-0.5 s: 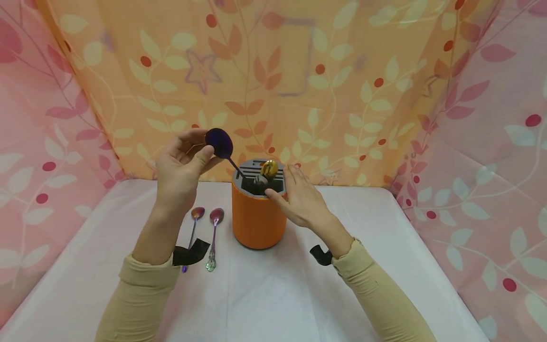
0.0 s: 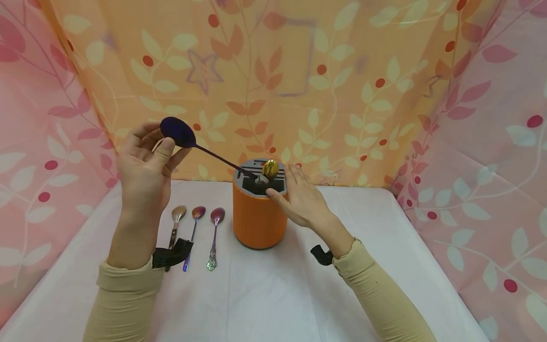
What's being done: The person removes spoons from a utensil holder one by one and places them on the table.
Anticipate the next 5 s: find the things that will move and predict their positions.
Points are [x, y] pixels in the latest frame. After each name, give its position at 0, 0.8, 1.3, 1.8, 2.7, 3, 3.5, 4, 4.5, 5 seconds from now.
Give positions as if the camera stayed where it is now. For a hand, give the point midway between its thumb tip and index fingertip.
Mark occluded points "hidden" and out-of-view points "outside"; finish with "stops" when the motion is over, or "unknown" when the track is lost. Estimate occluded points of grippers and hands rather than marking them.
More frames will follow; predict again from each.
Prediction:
dark purple long spoon: hidden [161, 195] [150, 231] [151, 237] [154, 236] stops
left hand: [164, 130] [134, 163] [149, 192] [151, 201] [153, 207] [152, 206] [162, 177] [201, 161] [234, 168] [253, 177]

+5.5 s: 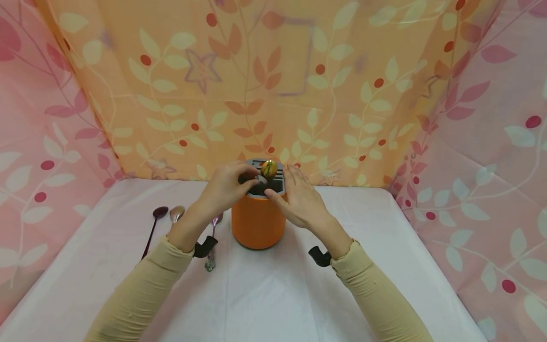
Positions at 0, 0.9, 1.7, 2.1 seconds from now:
pink-handled silver spoon: [262, 181] [262, 177] [254, 173] [240, 162]
left hand: [257, 180] [255, 171] [231, 152] [206, 140]

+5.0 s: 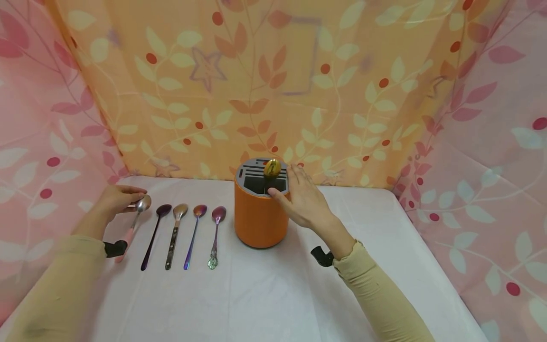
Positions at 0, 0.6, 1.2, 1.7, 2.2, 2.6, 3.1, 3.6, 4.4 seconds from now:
left hand: [140, 195] [139, 201] [139, 205] [136, 195] [148, 166] [176, 150] [228, 153] [262, 162] [268, 165]

